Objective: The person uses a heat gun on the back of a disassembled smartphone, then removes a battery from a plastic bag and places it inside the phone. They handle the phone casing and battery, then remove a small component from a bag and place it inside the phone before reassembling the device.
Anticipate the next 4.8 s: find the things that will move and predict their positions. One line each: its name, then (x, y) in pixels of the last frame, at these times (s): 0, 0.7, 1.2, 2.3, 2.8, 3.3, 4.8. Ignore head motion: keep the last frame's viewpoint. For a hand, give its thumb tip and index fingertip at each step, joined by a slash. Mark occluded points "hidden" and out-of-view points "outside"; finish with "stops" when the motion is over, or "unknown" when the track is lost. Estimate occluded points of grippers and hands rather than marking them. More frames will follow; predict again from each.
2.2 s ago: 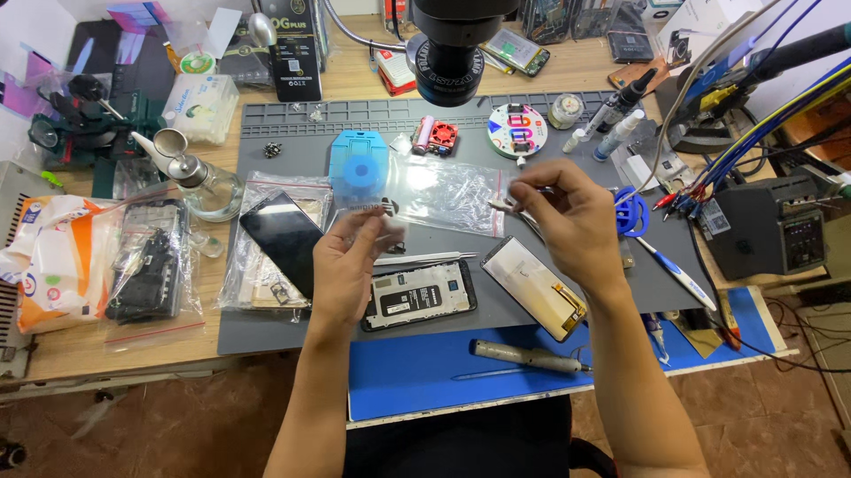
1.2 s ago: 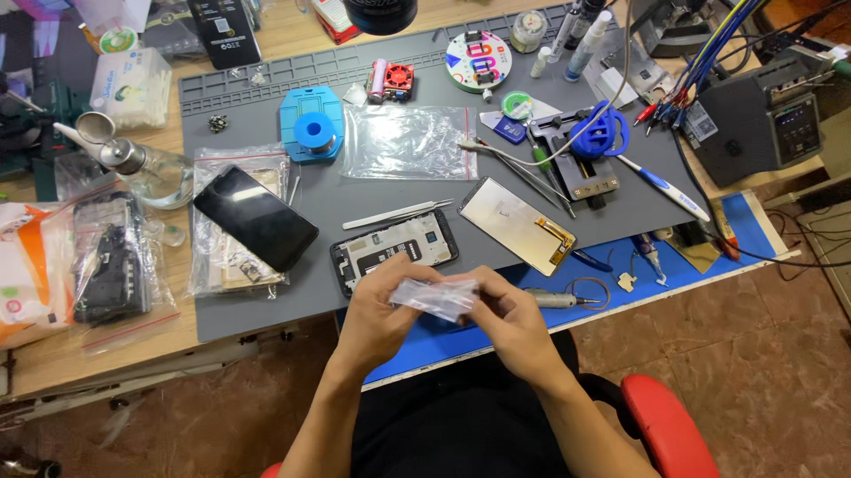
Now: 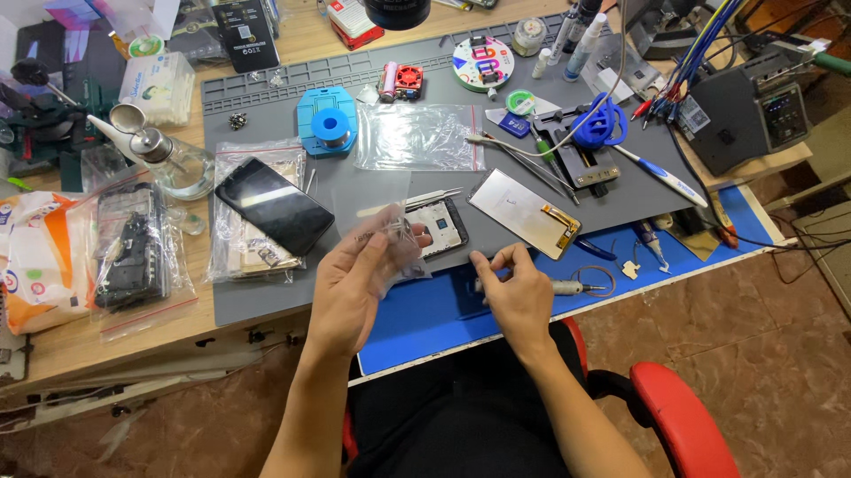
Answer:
small clear plastic bag: (391, 248) (425, 240) (423, 231) (415, 242) (402, 235) (406, 232) (390, 226)
left hand: (383, 239)/(398, 208) (413, 243)/(437, 226) (440, 259)/(437, 232) (405, 242)/(402, 234) (382, 226)/(384, 223) (382, 230)/(385, 216) (398, 231)/(407, 219)
right hand: (471, 255)/(494, 273) (456, 169)/(437, 178) (473, 162)/(480, 189) (416, 227)/(414, 223) (418, 233)/(421, 230) (428, 214)/(421, 213) (473, 266)/(470, 273)

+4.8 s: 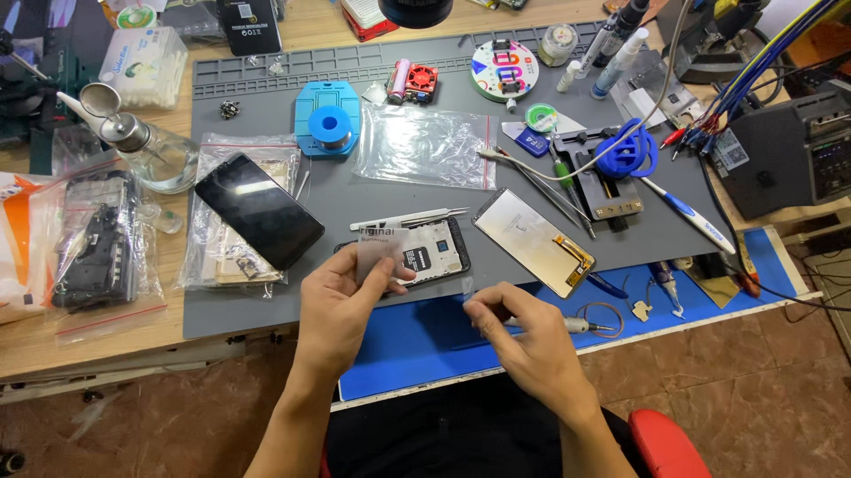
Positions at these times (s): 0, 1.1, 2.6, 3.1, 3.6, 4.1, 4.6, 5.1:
small clear plastic bag: (382, 252) (439, 336) (465, 169) stops
phone body with exposed battery: (410, 256) (410, 256) (416, 239) (409, 248) (390, 230) (402, 226) (404, 226) (442, 245)
left hand: (390, 260)/(402, 246) (433, 354)/(427, 306) (431, 298)/(384, 223) (334, 225)/(354, 211) (397, 202)/(383, 174) (417, 197)/(402, 159) (380, 180)/(404, 153) (461, 249)/(433, 152)
right hand: (471, 308)/(467, 313) (453, 303)/(433, 274) (438, 252)/(419, 241) (418, 267)/(414, 247) (436, 242)/(422, 235) (432, 234)/(423, 235) (426, 228)/(422, 224) (450, 190)/(437, 175)

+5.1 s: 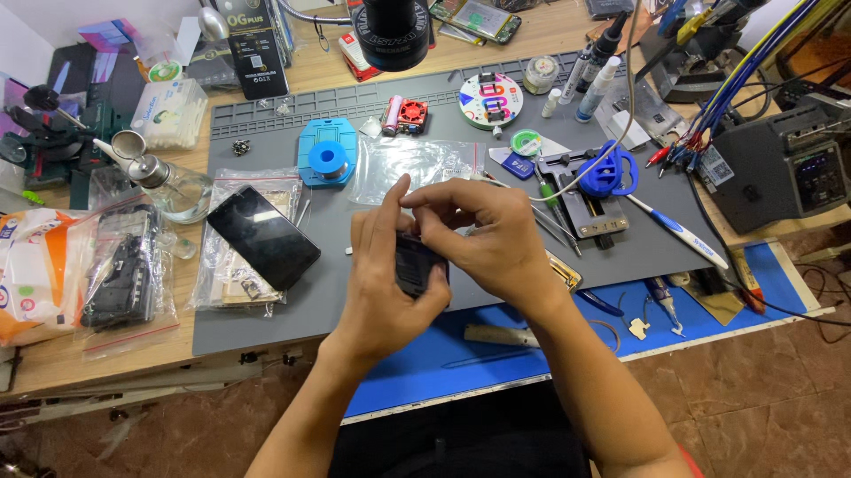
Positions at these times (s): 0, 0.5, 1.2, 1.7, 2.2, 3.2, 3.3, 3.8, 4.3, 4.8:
phone body with exposed battery: (414, 263) (414, 259) (404, 254) (419, 261) (430, 262) (392, 238) (401, 240) (362, 232) (368, 236) (379, 228)
left hand: (437, 267)/(403, 180) (445, 262)/(384, 183) (439, 270)/(408, 197) (456, 283)/(442, 210) (456, 296)/(372, 210) (398, 197)/(385, 184) (413, 201)/(397, 186) (343, 183)/(329, 175) (373, 245)/(344, 178) (390, 239)/(357, 168)
right hand: (421, 213)/(407, 200) (457, 246)/(435, 237) (451, 257)/(429, 233) (452, 251)/(436, 239) (481, 242)/(458, 228) (427, 272)/(429, 237) (425, 253)/(431, 211) (372, 295)/(393, 235) (387, 298)/(389, 241) (392, 308)/(395, 243)

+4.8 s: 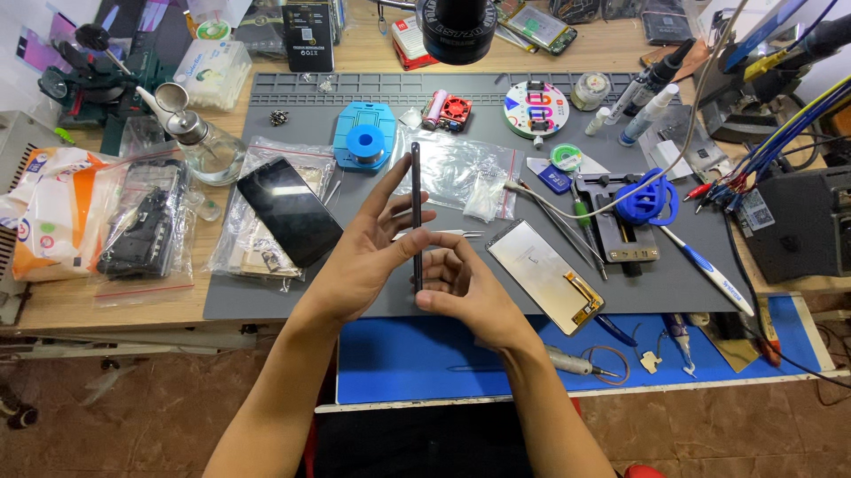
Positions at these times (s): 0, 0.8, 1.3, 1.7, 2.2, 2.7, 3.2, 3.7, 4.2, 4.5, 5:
phone body with exposed battery: (416, 220) (382, 216) (379, 226) (391, 224) (391, 228) (414, 205) (413, 208) (413, 210) (404, 210) (404, 223) (397, 233)
left hand: (427, 233)/(403, 156) (403, 212)/(316, 166) (400, 221)/(314, 190) (404, 225)/(337, 180) (408, 245)/(339, 156) (408, 266)/(407, 221) (408, 271)/(405, 222) (404, 268)/(404, 226) (393, 243)/(391, 202) (379, 237)/(366, 152) (363, 232)/(361, 168)
right hand: (414, 302)/(423, 237) (431, 267)/(451, 271) (430, 257)/(452, 267) (408, 280)/(436, 299) (421, 301)/(441, 228) (404, 286)/(470, 207) (400, 288)/(485, 213) (397, 289)/(487, 218) (391, 296)/(484, 224) (390, 303)/(472, 231) (395, 313)/(466, 235)

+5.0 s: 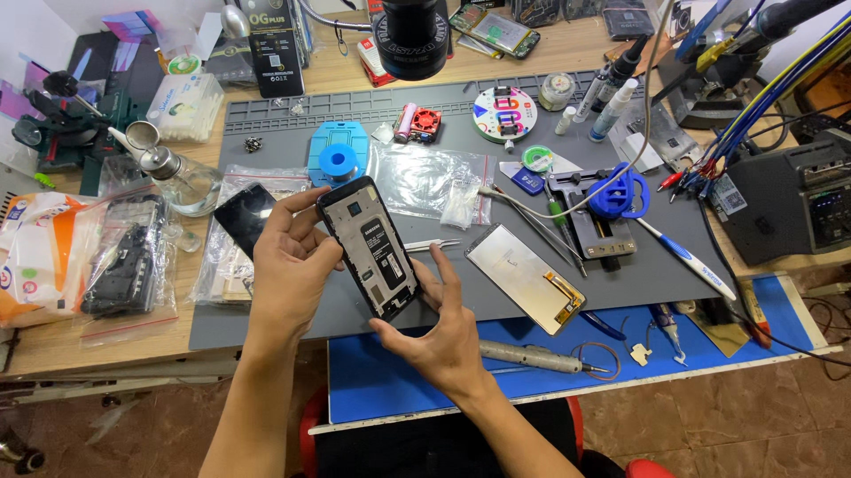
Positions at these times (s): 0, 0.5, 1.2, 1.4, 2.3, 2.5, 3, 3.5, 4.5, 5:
phone body with exposed battery: (370, 248) (368, 250) (365, 250) (365, 251) (365, 285) (370, 315) (398, 298) (395, 296) (388, 298) (385, 300)
grey cylindrical electric tool: (528, 356) (528, 356) (528, 356) (528, 356) (528, 356) (528, 356) (519, 353) (495, 359) (450, 212) (422, 202)
left hand: (336, 250)/(328, 188) (328, 241)/(326, 197) (335, 246)/(323, 195) (330, 246)/(322, 197) (348, 266)/(358, 235) (367, 297)/(373, 257) (403, 284)/(413, 260) (411, 331)/(403, 268) (397, 329)/(390, 282) (397, 328)/(390, 285)
right hand: (374, 327)/(439, 245) (372, 327)/(437, 245) (373, 327)/(434, 245) (372, 328)/(435, 247) (498, 220)/(511, 234) (496, 224)/(494, 205) (529, 371)/(513, 360) (493, 383)/(478, 344) (424, 225)/(432, 190) (390, 208)/(401, 194)

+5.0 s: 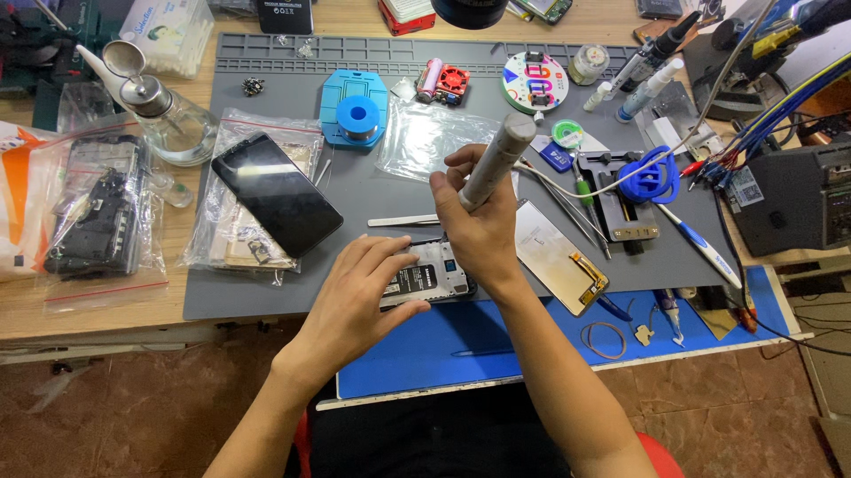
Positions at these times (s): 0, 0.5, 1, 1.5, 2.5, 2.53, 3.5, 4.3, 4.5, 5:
small clear plastic bag: (489, 175) (489, 175) (489, 175) (489, 175) (489, 175) (489, 175) (489, 175) (444, 183) (417, 195) (377, 216)
phone body with exposed battery: (416, 274) (414, 275) (418, 275) (407, 279) (396, 272) stops
grey cylindrical electric tool: (489, 170) (475, 178) (471, 176) (462, 184) (457, 358) stops
left hand: (422, 304)/(417, 258) (421, 304)/(418, 255) (430, 246)/(425, 239) (426, 243)/(424, 247) (441, 238)/(440, 242) (444, 238)/(443, 239) (497, 173)/(485, 165) (451, 191)/(441, 174) (423, 201)/(415, 187) (379, 216)/(380, 206)
right hand: (437, 174)/(450, 159) (426, 187)/(435, 174) (424, 189)/(429, 177) (424, 197)/(429, 180) (459, 369)/(457, 349) (459, 368)/(456, 348) (558, 189)/(561, 190) (479, 206)/(485, 204) (445, 208)/(453, 207) (382, 231)/(391, 234)

